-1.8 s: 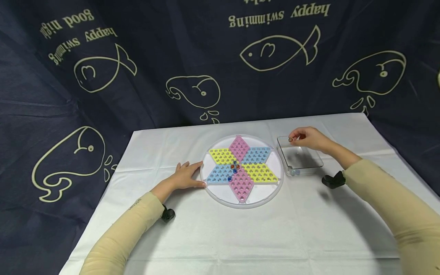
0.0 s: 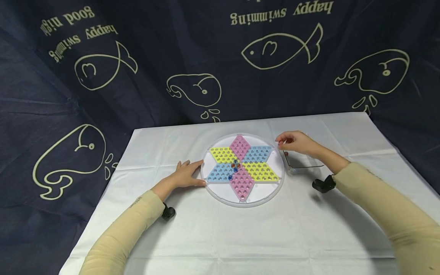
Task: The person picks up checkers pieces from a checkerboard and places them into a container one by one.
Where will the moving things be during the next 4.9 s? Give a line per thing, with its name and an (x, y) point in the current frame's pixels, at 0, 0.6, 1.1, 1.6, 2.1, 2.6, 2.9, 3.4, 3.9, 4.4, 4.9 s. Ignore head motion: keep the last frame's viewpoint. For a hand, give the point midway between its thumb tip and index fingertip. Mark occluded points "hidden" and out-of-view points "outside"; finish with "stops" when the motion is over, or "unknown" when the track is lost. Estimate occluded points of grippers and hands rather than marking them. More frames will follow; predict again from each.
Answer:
blue glass marble: (230, 178) (230, 178) (230, 178) (230, 178) (230, 178) (230, 177) (230, 177) (231, 177) (233, 174) (238, 165) (244, 158)
right hand: (281, 145) (248, 160) (238, 169) (234, 175) (234, 179) (234, 179) (234, 180) (235, 180) (237, 176) (242, 168) (249, 159)

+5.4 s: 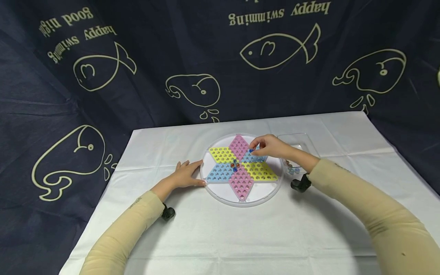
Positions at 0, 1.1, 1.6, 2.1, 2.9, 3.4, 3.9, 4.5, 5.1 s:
blue glass marble: (251, 150) (272, 138) (281, 135) (293, 133) (301, 136) (302, 137) (302, 139) (288, 159) (288, 159)
right hand: (255, 153) (276, 140) (286, 137) (297, 135) (305, 136) (306, 138) (308, 138) (295, 136) (265, 144)

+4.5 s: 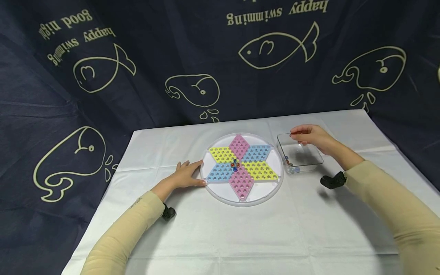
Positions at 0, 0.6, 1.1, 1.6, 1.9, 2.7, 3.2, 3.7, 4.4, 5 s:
red glass marble: (238, 165) (238, 165) (238, 165) (238, 165) (238, 165) (239, 165) (240, 165) (242, 163) (248, 153) (256, 145)
right hand: (295, 135) (265, 143) (251, 154) (244, 163) (243, 165) (243, 168) (244, 168) (246, 164) (252, 155) (260, 147)

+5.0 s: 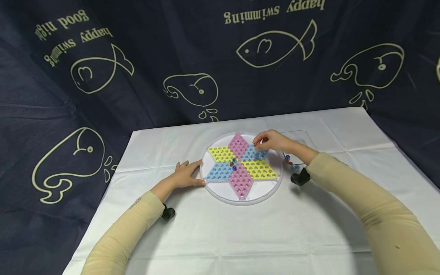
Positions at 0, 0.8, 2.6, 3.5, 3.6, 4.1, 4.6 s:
red glass marble: (255, 144) (269, 138) (300, 136) (292, 161) stops
right hand: (259, 146) (272, 139) (302, 136) (295, 137) (289, 138) (259, 146) (244, 160)

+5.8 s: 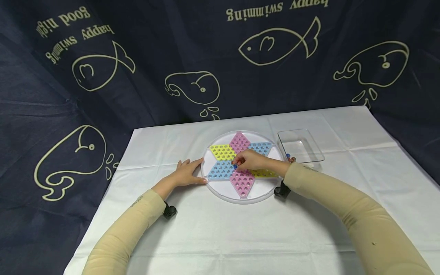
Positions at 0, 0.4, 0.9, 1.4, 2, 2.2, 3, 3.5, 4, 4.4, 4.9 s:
blue glass marble: (236, 167) (236, 167) (238, 163) (243, 160) (255, 150) (260, 147) (281, 138) (291, 136) (299, 137) (288, 152) (288, 152)
right hand: (240, 169) (240, 170) (241, 166) (246, 161) (258, 152) (263, 149) (283, 139) (294, 137) (302, 138) (304, 138) (291, 135)

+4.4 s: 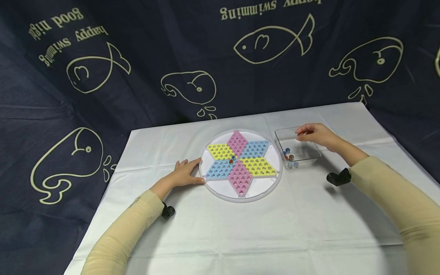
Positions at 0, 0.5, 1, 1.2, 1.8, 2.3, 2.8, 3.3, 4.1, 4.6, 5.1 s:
teal glass marble: (234, 158) (234, 158) (234, 158) (234, 158) (234, 158) (234, 158) (233, 157) (234, 158) (238, 151) (243, 142) (251, 133)
right hand: (301, 135) (288, 133) (263, 138) (255, 141) (240, 150) (237, 156) (237, 159) (238, 161) (241, 154) (247, 143) (254, 133)

